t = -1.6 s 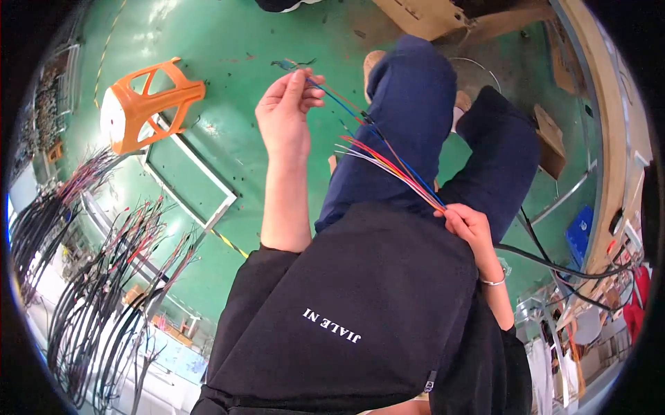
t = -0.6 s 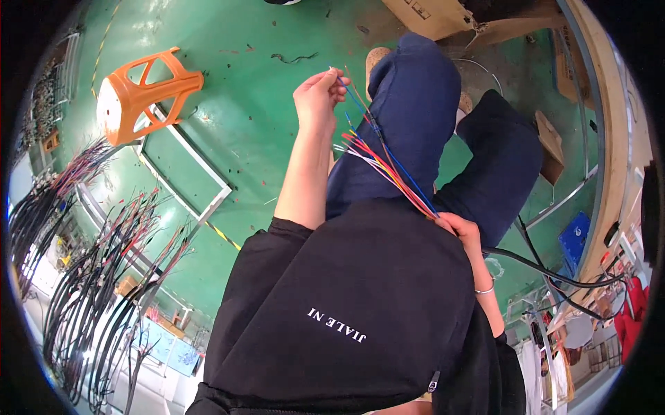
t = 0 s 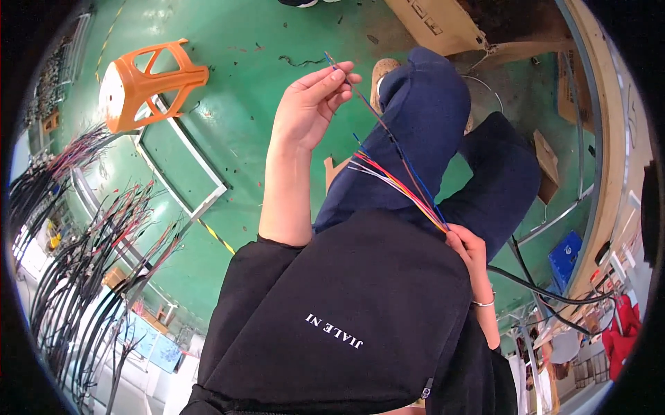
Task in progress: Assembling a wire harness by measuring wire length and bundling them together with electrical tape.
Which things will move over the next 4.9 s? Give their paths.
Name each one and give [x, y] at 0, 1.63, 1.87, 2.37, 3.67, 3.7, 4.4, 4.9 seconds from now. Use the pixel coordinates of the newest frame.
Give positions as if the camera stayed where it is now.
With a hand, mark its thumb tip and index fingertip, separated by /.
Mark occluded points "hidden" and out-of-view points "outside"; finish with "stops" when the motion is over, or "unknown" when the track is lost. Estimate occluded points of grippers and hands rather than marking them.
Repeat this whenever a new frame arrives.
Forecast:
black wire harness with colored wire ends: [445, 228] [417, 189] [411, 191] [412, 193] [447, 232] [446, 232] [433, 240] [433, 240]
left hand: [337, 72]/[348, 65] [337, 93]/[340, 63] [350, 98]/[356, 62] [336, 89]/[357, 72] [301, 30]/[312, 32] [301, 31]/[310, 32] [282, 46]/[285, 42] [283, 37]/[281, 44]
right hand: [448, 235]/[443, 227] [379, 131]/[363, 119] [381, 123]/[362, 122] [378, 139]/[359, 147] [448, 242]/[440, 241] [447, 244]/[440, 242] [447, 251]/[455, 248] [436, 250]/[448, 251]

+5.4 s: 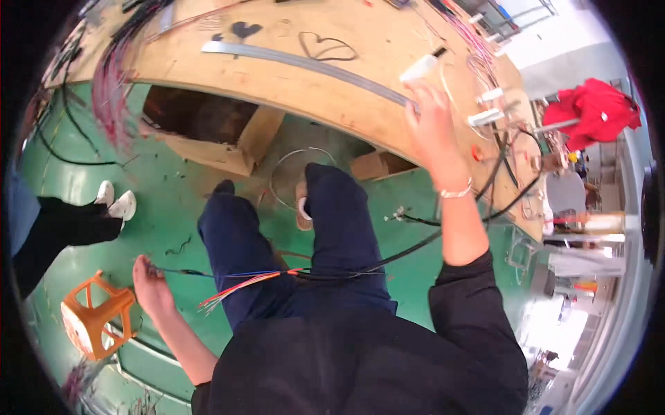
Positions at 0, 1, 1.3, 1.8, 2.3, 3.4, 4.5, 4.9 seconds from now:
black wire harness with colored wire ends: [293, 273] [281, 272] [280, 272] [261, 275] [260, 274] [290, 258] stops
steel ruler: [317, 65] [327, 43] [294, 72] [209, 242] [202, 243] [227, 251] [239, 256] [239, 256]
right hand: [406, 100]/[407, 83] [394, 72]/[393, 70] [398, 99]/[391, 83] [311, 248]/[306, 243] [298, 249]/[293, 245] [281, 251]/[273, 256] [293, 264]/[284, 263] [293, 263]/[283, 263]

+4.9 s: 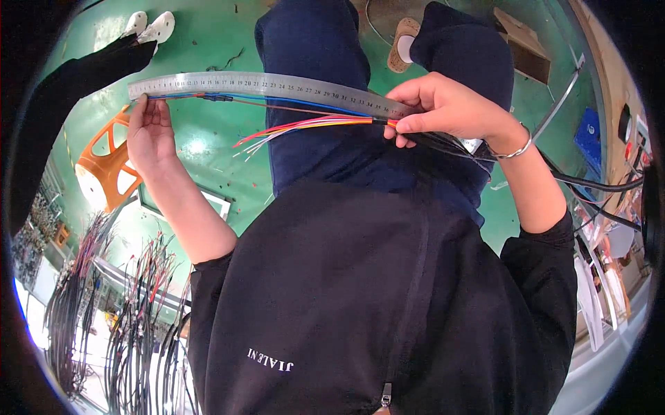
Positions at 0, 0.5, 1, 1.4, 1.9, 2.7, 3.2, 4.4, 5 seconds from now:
black wire harness with colored wire ends: [387, 121] [388, 137] [404, 116] [377, 110] [392, 100] [375, 113] [381, 116] [403, 187] [390, 190]
steel ruler: [306, 88] [310, 98] [409, 59] hidden hidden hidden hidden hidden hidden
left hand: [141, 100]/[143, 98] [146, 99]/[152, 92] [152, 93]/[163, 86] [160, 117]/[168, 109] [153, 105]/[163, 97] [146, 114]/[156, 100] [162, 119]/[169, 108] [283, 149]/[288, 131] [358, 171]/[380, 176]
right hand: [399, 130]/[380, 121] [397, 148]/[387, 140] [419, 136]/[409, 112] unknown

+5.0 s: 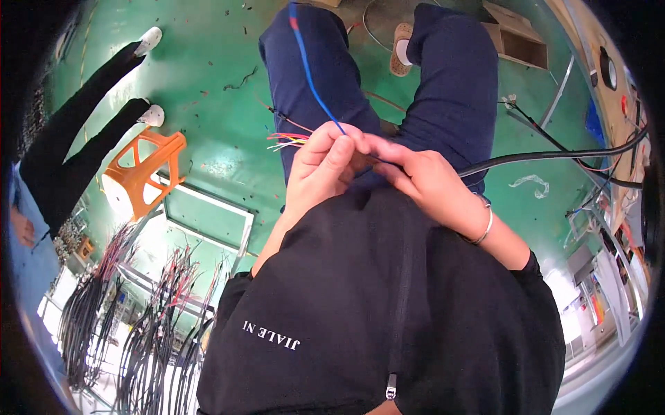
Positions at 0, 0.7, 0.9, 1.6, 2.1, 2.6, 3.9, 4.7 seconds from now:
black wire harness with colored wire ends: [382, 161] [382, 205] [382, 188] [388, 201] [386, 204] [393, 163] [378, 141] [379, 135]
left hand: [345, 138]/[367, 143] [334, 144]/[349, 159] [321, 124]/[343, 135] [319, 140]/[341, 156] [308, 140]/[323, 149] [262, 134]/[272, 131] [228, 119]/[228, 111] [196, 135]/[202, 130]
right hand: [383, 171]/[388, 166] [375, 220]/[401, 214] [379, 202]/[400, 198] [384, 213]/[395, 204] [387, 216]/[401, 210] [400, 170]/[392, 161] [401, 144]/[392, 135] [403, 140]/[403, 138]

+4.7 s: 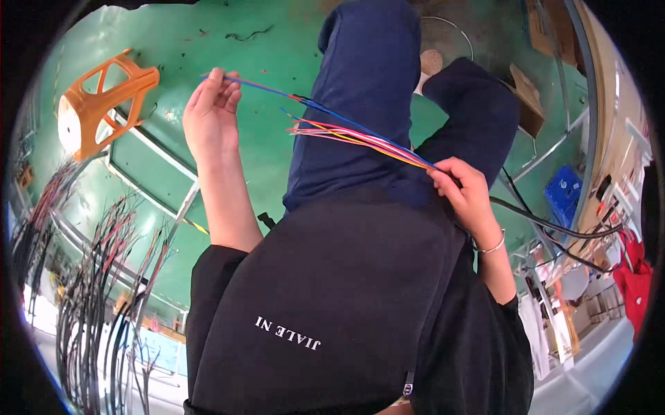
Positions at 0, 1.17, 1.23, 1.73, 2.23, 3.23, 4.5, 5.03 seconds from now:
black wire harness with colored wire ends: [432, 169] [432, 156] [435, 159] [450, 164] [467, 204] [446, 198] [470, 219] [432, 148]
left hand: [212, 74]/[219, 70] [206, 88]/[191, 84] [280, 84]/[262, 59] [439, 166]/[439, 165] [442, 199]/[449, 192] [377, 136]/[386, 119] [370, 71]/[390, 55] [234, 73]/[235, 78]
right hand: [435, 174]/[434, 172] [437, 173]/[439, 159] [439, 173]/[441, 160] [465, 190]/[466, 171] [469, 216]/[468, 201] [447, 204]/[441, 194] [459, 205]/[454, 201] [453, 178]/[452, 160]

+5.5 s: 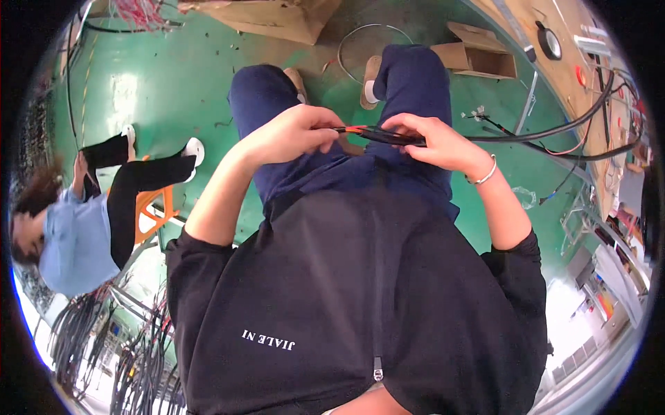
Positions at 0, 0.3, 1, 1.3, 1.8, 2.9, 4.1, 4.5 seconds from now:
black wire harness with colored wire ends: [359, 130] [437, 113] [479, 105] [518, 96] [555, 85] [510, 97] [554, 112] [563, 83]
left hand: [336, 139]/[341, 134] [268, 157]/[267, 166] [256, 238]/[259, 237] [259, 262]/[267, 255] [230, 248]/[237, 244] [270, 264]/[276, 256] [268, 274]/[271, 270] [277, 262]/[279, 255]
right hand: [402, 153]/[390, 128] [494, 138]/[497, 134] [560, 62]/[546, 59] [587, 50]/[576, 49] [593, 139]/[594, 147] [560, 121]/[545, 117] [601, 62]/[596, 60] [597, 50]/[589, 43]

